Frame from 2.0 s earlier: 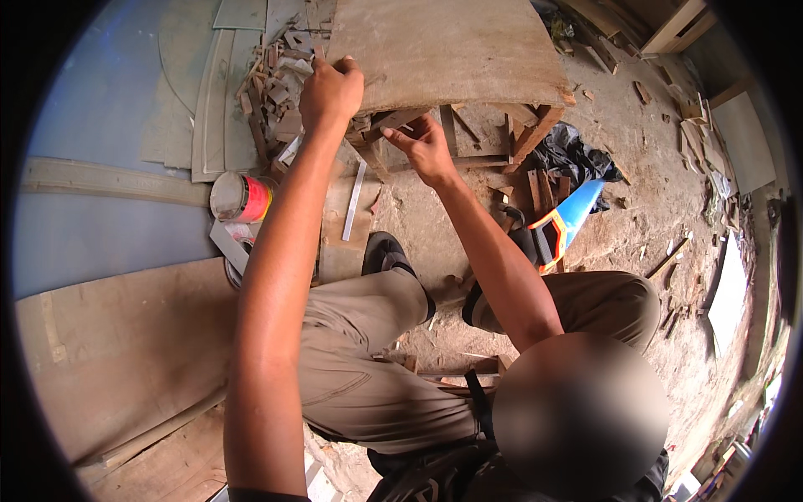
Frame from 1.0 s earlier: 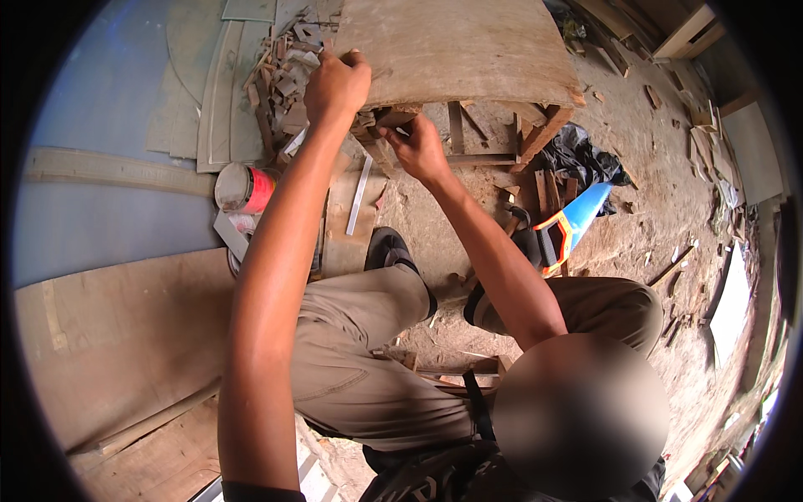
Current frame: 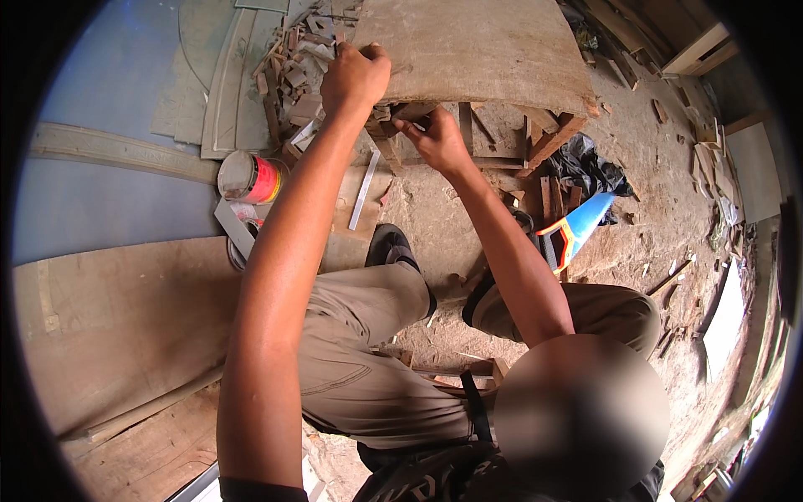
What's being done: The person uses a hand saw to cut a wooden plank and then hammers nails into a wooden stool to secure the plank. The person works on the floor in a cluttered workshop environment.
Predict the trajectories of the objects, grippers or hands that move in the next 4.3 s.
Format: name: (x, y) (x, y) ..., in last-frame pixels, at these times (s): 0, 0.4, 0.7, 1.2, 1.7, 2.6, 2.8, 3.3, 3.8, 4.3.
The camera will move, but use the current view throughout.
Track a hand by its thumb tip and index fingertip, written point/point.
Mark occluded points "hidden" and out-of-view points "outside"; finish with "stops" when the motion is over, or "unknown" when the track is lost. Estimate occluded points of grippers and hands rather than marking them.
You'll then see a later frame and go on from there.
left hand: (375, 47)/(351, 57) (374, 48)/(349, 57) (373, 49)/(349, 57) (373, 49)/(347, 57) (373, 47)/(348, 56) (369, 49)/(343, 56) (369, 48)/(345, 53) (378, 46)/(360, 28) (408, 81)/(397, 52) (416, 101)/(421, 60)

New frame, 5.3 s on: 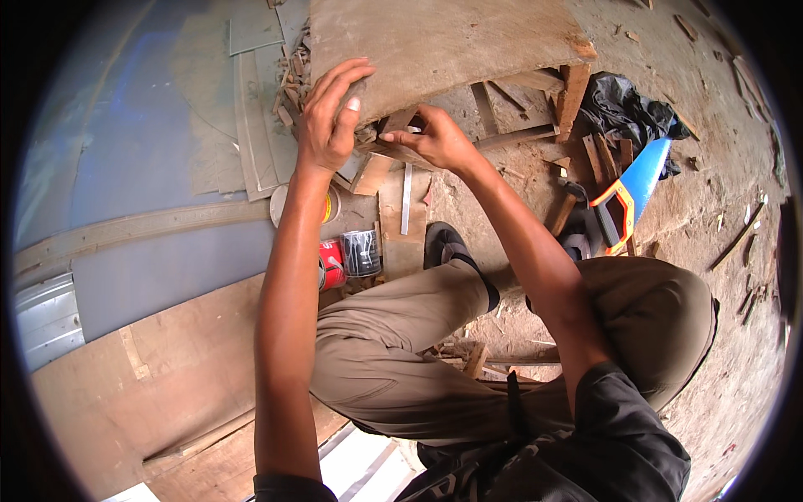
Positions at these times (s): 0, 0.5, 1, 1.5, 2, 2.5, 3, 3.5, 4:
left hand: (358, 100)/(370, 72) (359, 99)/(371, 71) (377, 102)/(372, 72) (373, 101)/(370, 71) (382, 115)/(373, 71) (380, 118)/(371, 71) (372, 112)/(368, 72) (399, 127)/(378, 70) (390, 120)/(375, 70)

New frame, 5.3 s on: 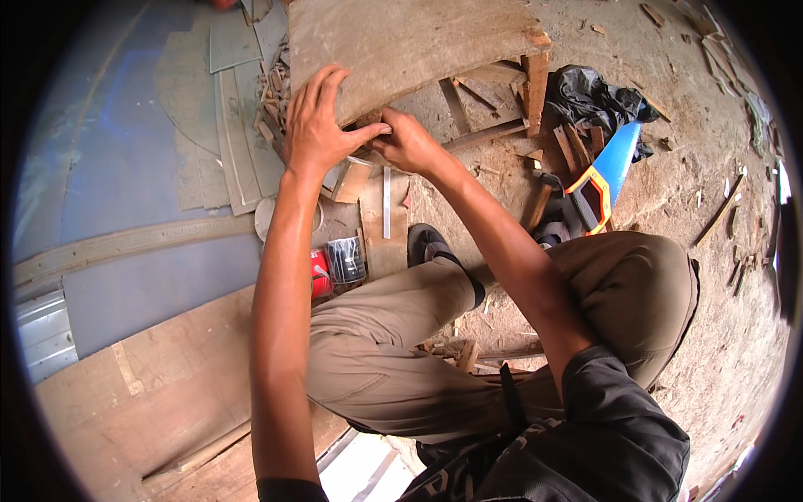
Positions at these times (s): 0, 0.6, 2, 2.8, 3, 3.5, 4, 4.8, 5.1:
small wooden brace block: (368, 122) (365, 124) (353, 130) stops
right hand: (371, 142)/(373, 125) (367, 141)/(371, 123) (361, 156)/(360, 135) (366, 154)/(362, 129) (367, 160)/(363, 131) (360, 159)/(362, 142) (355, 162)/(366, 151) (360, 159)/(364, 145) (359, 158)/(362, 143)

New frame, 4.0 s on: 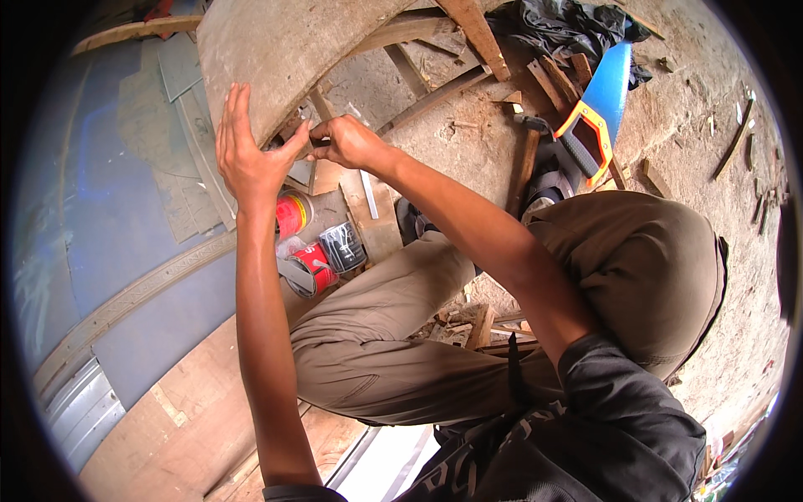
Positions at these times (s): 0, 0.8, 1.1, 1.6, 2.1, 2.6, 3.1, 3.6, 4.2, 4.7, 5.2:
small wooden brace block: (292, 129) (298, 129) (293, 128) (292, 131) (397, 139) (380, 130) (401, 120) (400, 118) (399, 118) (399, 121) (404, 116)
left hand: (303, 121)/(252, 84) (306, 118)/(254, 83) (300, 117)/(251, 84) (299, 115)/(252, 83) (300, 116)/(253, 86) (270, 184)/(252, 170) (367, 123)/(351, 136) (368, 120)/(360, 128) (373, 117)/(361, 126) (369, 121)/(355, 131) (368, 120)/(356, 131)
right hand: (311, 160)/(321, 145) (312, 158)/(315, 141) (313, 157)/(313, 139) (306, 159)/(321, 146) (410, 153)/(414, 145) (403, 125)/(407, 124) (416, 120)/(415, 111) (404, 122)/(397, 110) (404, 123)/(397, 114) (405, 117)/(398, 110) (417, 118)/(402, 100)

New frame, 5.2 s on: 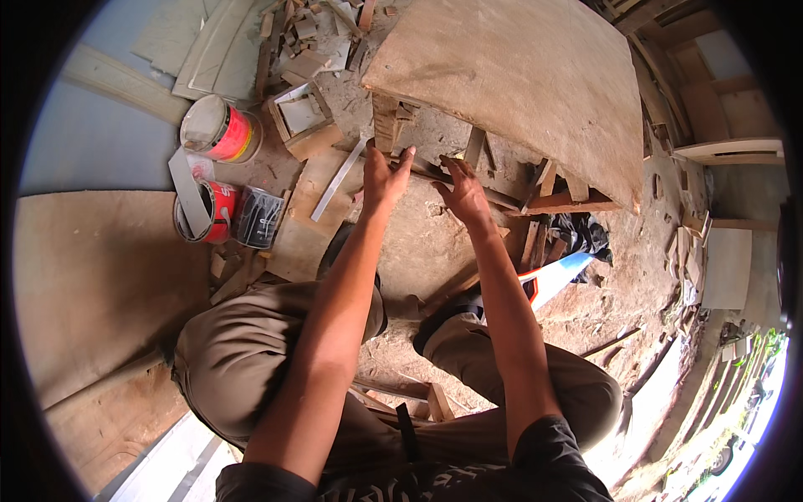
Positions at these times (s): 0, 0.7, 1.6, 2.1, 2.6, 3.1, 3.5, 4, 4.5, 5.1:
left hand: (413, 148)/(385, 140) (413, 150)/(386, 137) (411, 154)/(383, 133) (406, 158)/(380, 133) (406, 154)/(373, 133) (413, 157)/(373, 137) (409, 158)/(368, 141) (407, 156)/(366, 138) (411, 154)/(370, 138) (413, 152)/(372, 133)
right hand: (436, 181)/(442, 159) (434, 178)/(437, 164) (423, 176)/(432, 165) (421, 176)/(429, 168) (422, 174)/(429, 165) (421, 180)/(431, 162) (411, 193)/(434, 157) (412, 192)/(435, 159) (417, 192)/(435, 157) (427, 200)/(436, 164)

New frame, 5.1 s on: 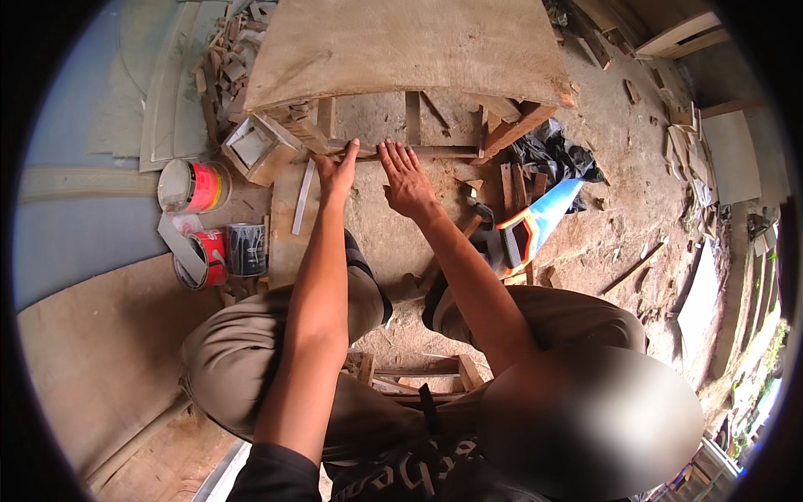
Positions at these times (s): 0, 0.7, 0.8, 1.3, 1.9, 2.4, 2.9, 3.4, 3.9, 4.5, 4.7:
left hand: (360, 141)/(322, 139) (349, 143)/(327, 144) (340, 146)/(321, 148) (338, 185)/(319, 178) (344, 155)/(320, 156) (304, 168)/(302, 151) (423, 234)/(414, 204) (392, 156)/(387, 125) (375, 161)/(371, 150) (378, 161)/(374, 146) (395, 162)/(393, 139)
right hand: (391, 180)/(386, 144) (388, 161)/(392, 131) (371, 160)/(376, 128) (388, 171)/(395, 132) (518, 165)/(537, 144) (502, 172)/(513, 156) (505, 216)/(510, 208) (513, 211)/(516, 209) (510, 203)/(516, 193) (510, 210)/(516, 201) (508, 209)/(515, 203)

